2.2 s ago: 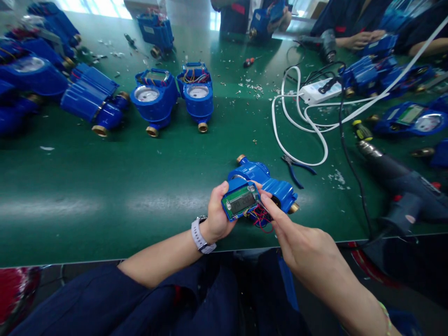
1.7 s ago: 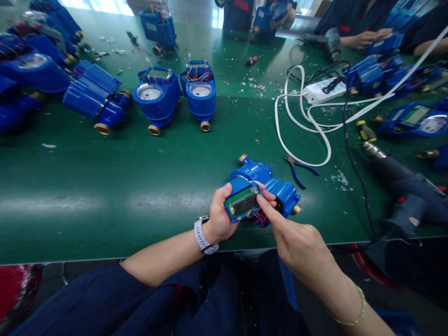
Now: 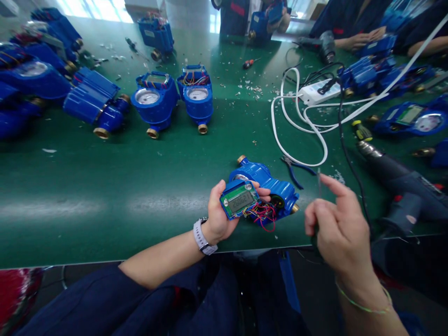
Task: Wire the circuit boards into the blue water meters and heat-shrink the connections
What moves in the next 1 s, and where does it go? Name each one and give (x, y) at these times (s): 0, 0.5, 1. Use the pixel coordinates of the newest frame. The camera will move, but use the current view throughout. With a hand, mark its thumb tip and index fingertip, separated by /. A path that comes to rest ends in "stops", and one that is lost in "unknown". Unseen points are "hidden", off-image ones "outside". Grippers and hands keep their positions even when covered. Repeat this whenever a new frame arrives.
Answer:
blue cover with LCD circuit board: (239, 200) (240, 196) (264, 190)
blue water meter body with loose wires: (265, 189) (265, 189) (280, 187)
green-handled screwdriver: (317, 219) (309, 200) (309, 200)
dark gray heat gun: (406, 188) (409, 187) (425, 190)
left hand: (227, 178)/(258, 187) (224, 174)/(259, 181) (248, 170)/(279, 173)
right hand: (313, 200)/(311, 177) (389, 196)/(414, 201) (400, 190)/(405, 205)

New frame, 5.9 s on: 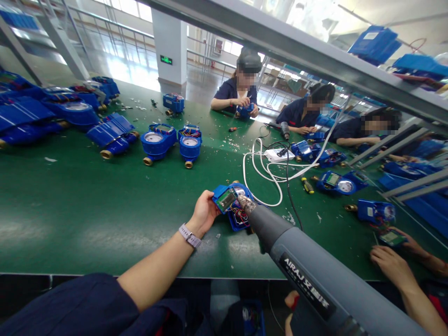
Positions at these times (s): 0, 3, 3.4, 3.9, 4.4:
blue cover with LCD circuit board: (225, 199) (224, 198) (221, 200) (222, 200) (220, 214)
green-handled screwdriver: hidden (264, 234) (264, 234) (264, 234) (279, 238)
dark gray heat gun: hidden (369, 270) (358, 261) (321, 219) (321, 219)
left hand: (214, 194)/(220, 195) (214, 189)/(221, 189) (215, 190)/(223, 190) (216, 189)/(226, 185) (212, 205)/(220, 206)

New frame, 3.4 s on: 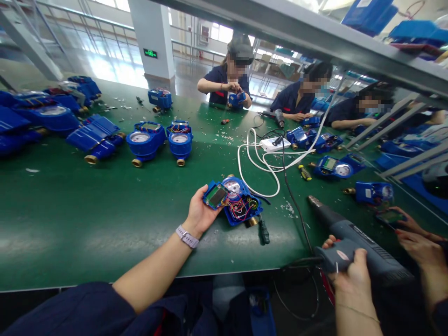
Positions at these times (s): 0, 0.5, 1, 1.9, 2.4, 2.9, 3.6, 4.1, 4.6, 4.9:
blue cover with LCD circuit board: (216, 196) (217, 196) (216, 210) (229, 227) (228, 231) (230, 229) (221, 241) stops
green-handled screwdriver: (262, 227) (262, 227) (277, 228) (246, 241) (257, 246) (253, 268) (230, 269) (228, 270) stops
dark gray heat gun: (357, 245) (302, 196) stops
left hand: (209, 186)/(216, 186) (210, 185)/(220, 180) (207, 201)/(215, 202) (222, 222)/(230, 226) (229, 207)/(242, 224) (234, 214)/(249, 224) (225, 213)/(238, 237) (225, 217)/(235, 235) (217, 216)/(236, 237) (218, 217)/(236, 237)
right hand: (362, 252)/(337, 238) (287, 229)/(296, 220) (275, 231)/(271, 220) (242, 242)/(239, 234) (254, 250)/(250, 232) (251, 283)/(247, 256) (231, 290)/(224, 257) (230, 285)/(219, 262) (235, 284)/(220, 265) (235, 290)/(220, 267)

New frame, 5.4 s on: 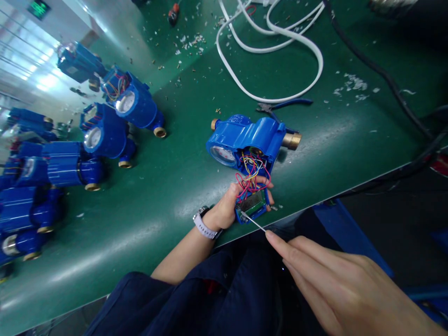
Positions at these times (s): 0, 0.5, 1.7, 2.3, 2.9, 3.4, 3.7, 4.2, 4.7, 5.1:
left hand: (233, 181)/(272, 187) (234, 181)/(271, 187) (237, 182)/(273, 187) (236, 183)/(273, 187) (236, 184)/(273, 188) (237, 184)/(271, 188) (242, 189)/(272, 190) stops
right hand: (312, 261)/(266, 235) (309, 262)/(265, 236) (311, 267)/(268, 237) (306, 269)/(261, 235) (321, 273)/(268, 240) (321, 275)/(266, 235) (325, 268)/(270, 241) (316, 264)/(269, 239) (325, 276)/(268, 236) (315, 268)/(267, 235)

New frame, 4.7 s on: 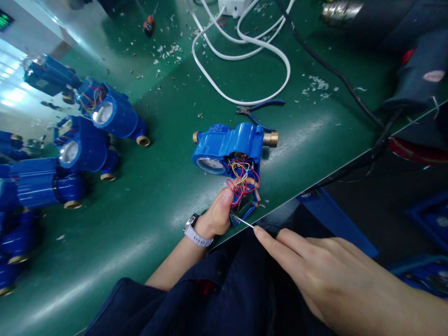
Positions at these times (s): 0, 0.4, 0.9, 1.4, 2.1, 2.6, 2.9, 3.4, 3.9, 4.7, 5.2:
blue cover with LCD circuit board: (242, 204) (243, 205) (244, 207) (242, 206) (241, 205) (243, 205) (243, 205) (242, 206) (234, 208) (218, 228) (190, 192)
blue water meter body with loose wires: (229, 149) (229, 149) (229, 149) (229, 149) (229, 149) (229, 149) (229, 149) (229, 149) (227, 152) (214, 163) (216, 163)
green-handled screwdriver: (266, 235) (265, 236) (266, 239) (266, 240) (262, 234) (264, 234) (262, 234) (260, 233) (279, 209) (231, 208) (239, 191)
left hand: (225, 189)/(255, 186) (227, 190)/(256, 186) (230, 190)/(256, 186) (224, 182)/(262, 183) (226, 185)/(256, 187) (233, 187)/(256, 188) (233, 188)/(255, 188) (235, 186)/(255, 188) (211, 176)/(259, 185) (217, 214)/(253, 204) (188, 230)/(209, 179)
right hand: (307, 259)/(254, 230) (298, 254)/(254, 229) (299, 263)/(254, 235) (284, 249)/(251, 233) (307, 264)/(254, 231) (298, 251)/(253, 228) (297, 250)/(252, 227) (282, 248)/(248, 227) (269, 216)/(265, 213) (231, 233)/(198, 202) (199, 187)/(218, 171)

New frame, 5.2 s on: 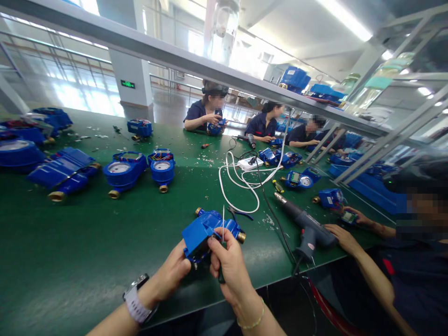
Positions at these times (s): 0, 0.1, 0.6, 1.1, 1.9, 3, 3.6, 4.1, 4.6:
blue cover with LCD circuit board: (197, 237) (195, 238) (184, 246) (183, 242) (184, 242) (186, 244) stops
green-handled screwdriver: (222, 250) (221, 253) (223, 270) (212, 244) (208, 244) (209, 245) (213, 250) stops
left hand: (190, 257)/(206, 237) (180, 245)/(205, 232) (180, 225)/(193, 226) (177, 223)/(191, 219) (179, 223)/(192, 219) (183, 225)/(193, 223) stops
right hand: (209, 235)/(213, 235) (208, 237)/(211, 240) (221, 247)/(220, 237) (218, 251)/(205, 240) (221, 254)/(201, 238) (218, 251)/(195, 232) (215, 249)/(206, 239) (220, 248)/(209, 247) (222, 249)/(210, 250)

